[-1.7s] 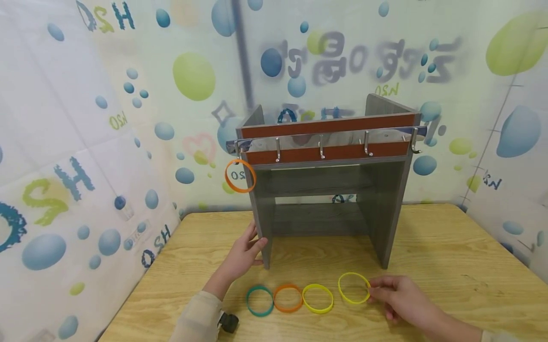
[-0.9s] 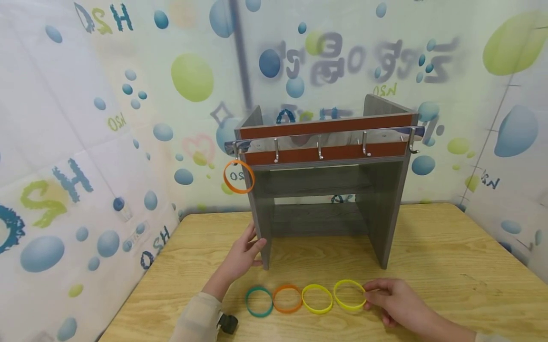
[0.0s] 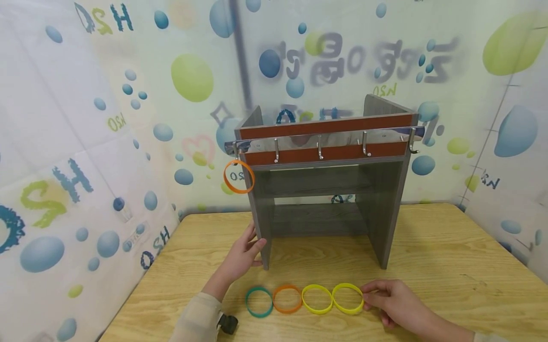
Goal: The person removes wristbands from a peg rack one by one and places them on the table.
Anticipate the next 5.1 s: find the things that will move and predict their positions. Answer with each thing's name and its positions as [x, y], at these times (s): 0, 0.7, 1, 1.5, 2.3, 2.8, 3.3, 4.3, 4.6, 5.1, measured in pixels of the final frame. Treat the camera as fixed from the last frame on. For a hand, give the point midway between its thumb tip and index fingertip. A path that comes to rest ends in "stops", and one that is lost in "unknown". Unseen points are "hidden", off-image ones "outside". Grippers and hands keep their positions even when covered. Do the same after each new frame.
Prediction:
right hand: [357, 296] [355, 296] [355, 297] [358, 298] [357, 297] [356, 301] [357, 296] [356, 295] [353, 276] [326, 253]

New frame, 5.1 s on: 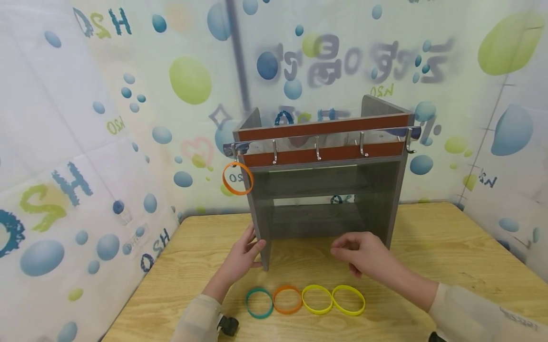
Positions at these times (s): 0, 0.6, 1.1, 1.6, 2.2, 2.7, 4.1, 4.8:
orange wristband: [238, 179] [238, 179] [238, 179] [238, 179] [238, 178] [232, 175] [300, 243] [372, 242]
right hand: [325, 253] [285, 230] [254, 206] [245, 192] [242, 189] [240, 180] [308, 245] [378, 247]

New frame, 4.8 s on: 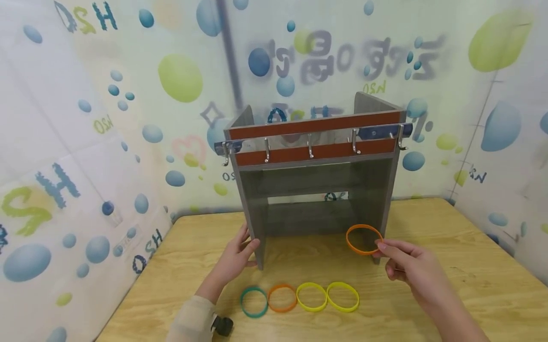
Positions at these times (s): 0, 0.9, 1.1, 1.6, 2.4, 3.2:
orange wristband: [365, 239] [374, 272] [376, 280] [379, 287] [373, 293] [373, 295]
right hand: [371, 244] [383, 274] [384, 280] [388, 287] [381, 291] [381, 292]

